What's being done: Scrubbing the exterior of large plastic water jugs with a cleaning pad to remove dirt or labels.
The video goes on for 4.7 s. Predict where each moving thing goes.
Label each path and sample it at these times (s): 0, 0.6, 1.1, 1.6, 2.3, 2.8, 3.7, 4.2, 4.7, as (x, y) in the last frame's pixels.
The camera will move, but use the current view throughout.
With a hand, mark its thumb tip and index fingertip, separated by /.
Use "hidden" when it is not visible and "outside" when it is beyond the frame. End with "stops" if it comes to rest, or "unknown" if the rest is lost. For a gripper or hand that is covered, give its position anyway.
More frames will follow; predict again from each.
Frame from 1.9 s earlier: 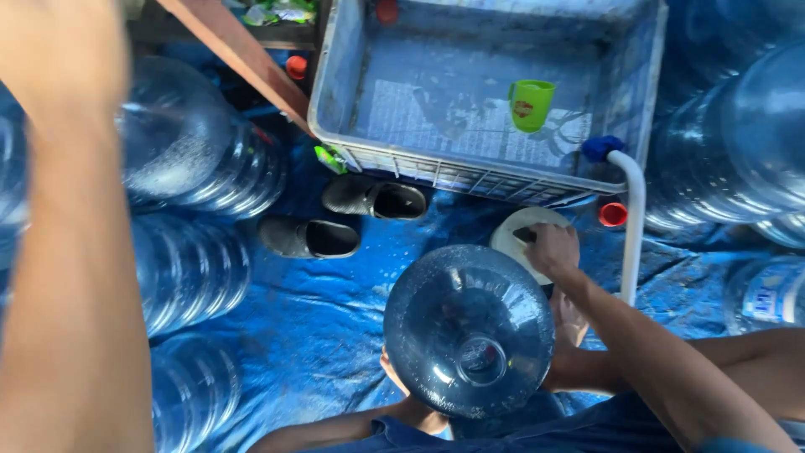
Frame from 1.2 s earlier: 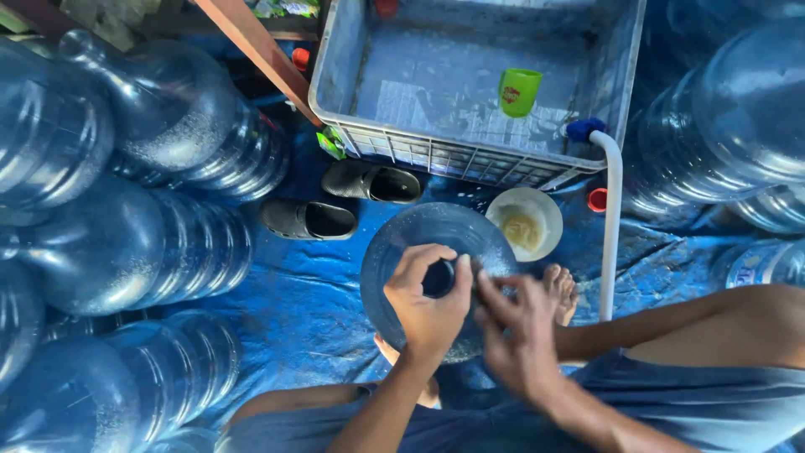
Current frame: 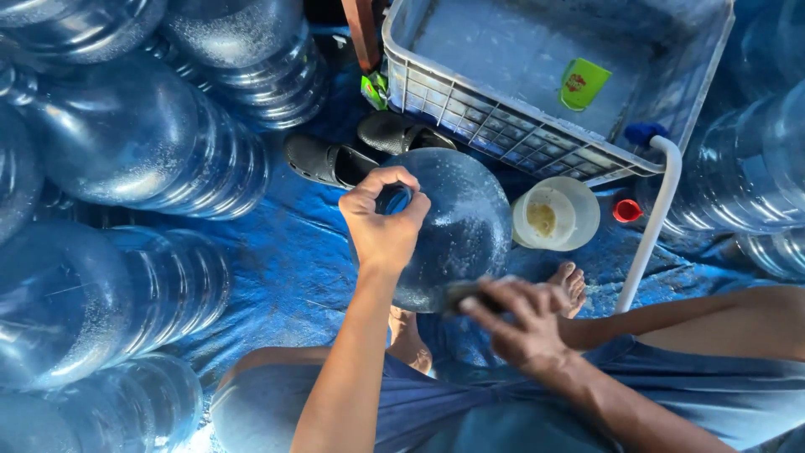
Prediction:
large clear blue plastic water jug: (440, 232) (433, 240) (441, 253) (465, 278) (439, 253) (427, 244) (435, 253) (439, 253) (452, 266)
small dark scrubbing brush: (475, 297) (490, 224) (459, 273) (483, 198) (504, 230) (465, 294) (503, 239) (477, 256) (508, 242)
left hand: (420, 197)/(419, 194) (421, 205)/(419, 199) (436, 228)/(429, 220) (474, 249)/(490, 222) (412, 197)/(404, 187) (377, 195)/(368, 185) (428, 226)/(413, 222) (441, 229)/(435, 228) (456, 257)/(476, 250)
right hand: (503, 313)/(469, 299) (499, 270)/(484, 238) (498, 300)/(456, 262) (493, 230)/(460, 204) (515, 266)/(495, 239) (490, 308)/(466, 294) (527, 261)/(495, 239) (515, 296)/(474, 265) (542, 274)/(496, 230)

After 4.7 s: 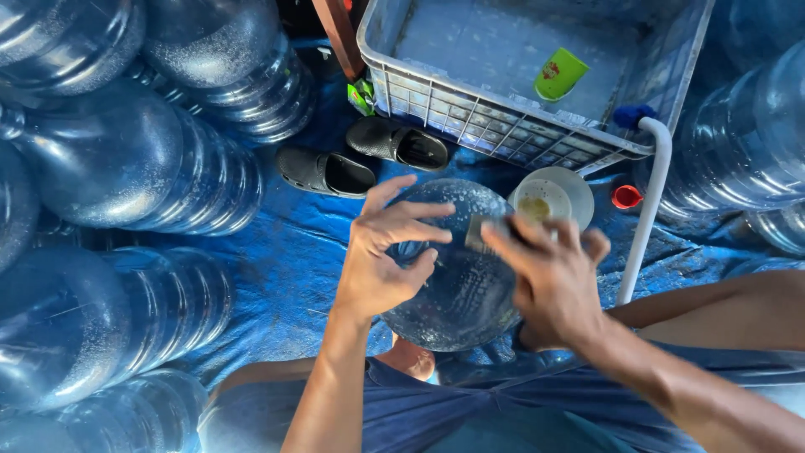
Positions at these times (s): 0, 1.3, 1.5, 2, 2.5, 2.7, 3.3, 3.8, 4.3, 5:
large clear blue plastic water jug: (449, 264) (459, 281) (452, 261) (476, 256) (499, 265) (499, 267) (478, 274) (498, 308) (448, 267) (434, 252)
small dark scrubbing brush: (491, 235) (468, 207) (460, 286) (426, 311) (458, 278) (470, 265) (507, 227) (506, 231) (505, 235) (474, 292)
left hand: (433, 253)/(450, 245) (442, 230)/(454, 234) (438, 213)/(448, 216) (468, 224)/(464, 223) (497, 250)/(487, 247) (490, 242)/(481, 246) (452, 252)/(455, 252) (471, 283)/(488, 270) (382, 202)/(374, 188) (350, 197)/(337, 186)
right hand: (528, 265)/(477, 223) (499, 242)/(460, 208) (493, 321)/(456, 287) (436, 346)/(422, 312) (410, 340)/(383, 315) (434, 352)/(412, 312) (536, 275)/(496, 231) (456, 236)/(432, 232) (522, 278)/(501, 236) (491, 305)/(468, 291)

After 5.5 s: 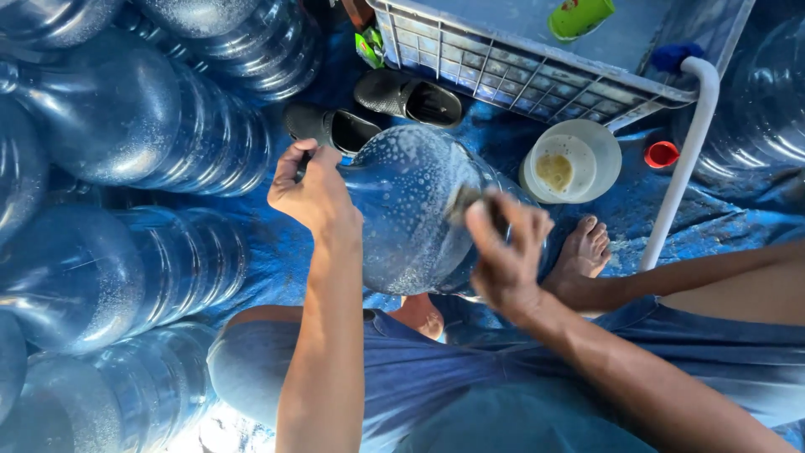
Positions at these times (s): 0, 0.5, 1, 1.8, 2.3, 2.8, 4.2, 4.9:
large clear blue plastic water jug: (430, 211) (440, 206) (432, 214) (418, 224) (425, 237) (428, 231) (422, 228) (422, 223)
small dark scrubbing brush: (473, 205) (465, 239) (501, 203) (482, 213) (467, 214) (420, 275) (473, 244) (453, 257)
left hand: (340, 156)/(322, 147) (368, 168)/(343, 155) (369, 178)/(345, 163) (349, 156)/(329, 141) (371, 172)/(354, 157) (379, 180)/(362, 160) (360, 159)/(333, 151) (342, 161)/(322, 162)
right hand: (482, 251)/(460, 226) (505, 256)/(471, 234) (519, 238)/(497, 213) (500, 235)/(479, 209) (497, 246)/(464, 219) (476, 273)/(414, 263) (491, 259)/(474, 237) (480, 263)/(451, 251)

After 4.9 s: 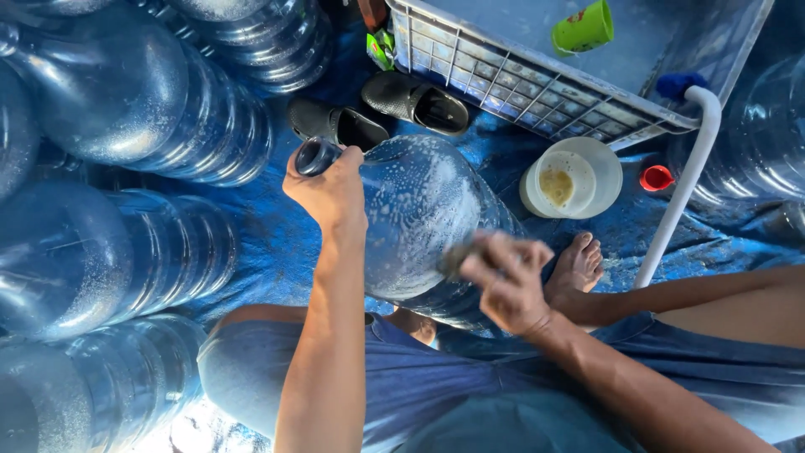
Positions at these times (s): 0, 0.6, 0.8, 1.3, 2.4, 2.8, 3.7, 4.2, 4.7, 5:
large clear blue plastic water jug: (430, 226) (432, 232) (428, 236) (444, 212) (453, 227) (455, 234) (470, 216) (452, 191) (429, 190) (425, 193)
small dark scrubbing brush: (463, 262) (453, 234) (500, 206) (445, 254) (451, 259) (460, 237) (560, 177) (529, 144) (467, 182) (490, 179)
left hand: (355, 157)/(335, 156) (377, 167)/(336, 165) (383, 170)/(357, 156) (398, 170)/(373, 143) (433, 194)/(421, 169) (437, 200)/(428, 178) (427, 218)/(406, 185) (391, 157)/(365, 120) (358, 144)/(333, 133) (357, 146)/(332, 136)
right hand: (488, 270)/(462, 256) (482, 252)/(458, 238) (512, 235)/(504, 205) (489, 270)/(454, 252) (519, 272)/(454, 251) (522, 260)/(461, 238) (557, 186)/(558, 182) (544, 167)/(531, 123) (493, 219)/(480, 192) (508, 216)/(483, 187)

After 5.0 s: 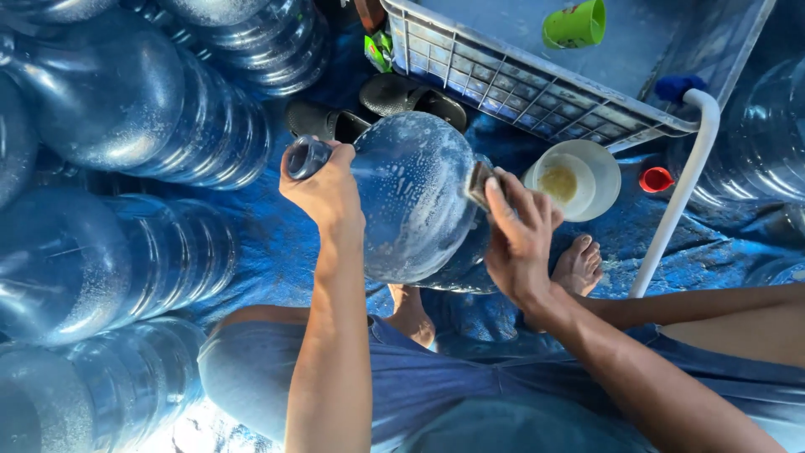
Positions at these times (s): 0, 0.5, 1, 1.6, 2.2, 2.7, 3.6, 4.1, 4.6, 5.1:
large clear blue plastic water jug: (420, 201) (431, 215) (441, 219) (450, 214) (439, 218) (434, 218) (430, 209) (458, 214) (473, 223) (460, 236)
small dark scrubbing brush: (484, 187) (566, 140) (558, 179) (547, 134) (453, 262) (503, 198) (459, 253) (406, 255) (450, 212) (489, 172)
left hand: (351, 155)/(326, 146) (357, 161)/(335, 154) (394, 182)/(365, 159) (389, 159)/(367, 137) (376, 163)/(368, 157) (363, 165)/(350, 156) (351, 159)/(336, 149) (403, 158)/(393, 154) (451, 160)/(436, 155) (438, 203)/(425, 190)
right hand: (504, 223)/(476, 197) (578, 173)/(562, 138) (555, 202)/(558, 188) (558, 157)/(538, 124) (516, 264)/(460, 248) (520, 237)/(498, 211) (496, 270)/(466, 261) (452, 257)/(408, 251) (426, 256)/(408, 249) (506, 220)/(477, 182)

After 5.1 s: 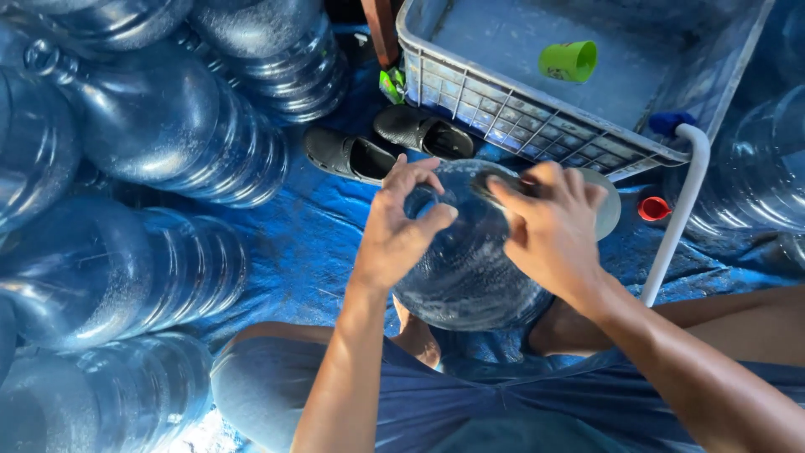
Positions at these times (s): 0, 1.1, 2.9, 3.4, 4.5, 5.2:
large clear blue plastic water jug: (469, 248) (468, 264) (531, 293) (494, 270) (438, 230) (442, 229)
small dark scrubbing brush: (498, 187) (488, 195) (581, 217) (578, 193) (515, 196) (468, 277)
right hand: (513, 233)/(487, 196) (518, 233)/(481, 199) (590, 254)/(572, 212) (581, 206)/(580, 193) (518, 235)/(511, 201) (487, 285)/(457, 279)

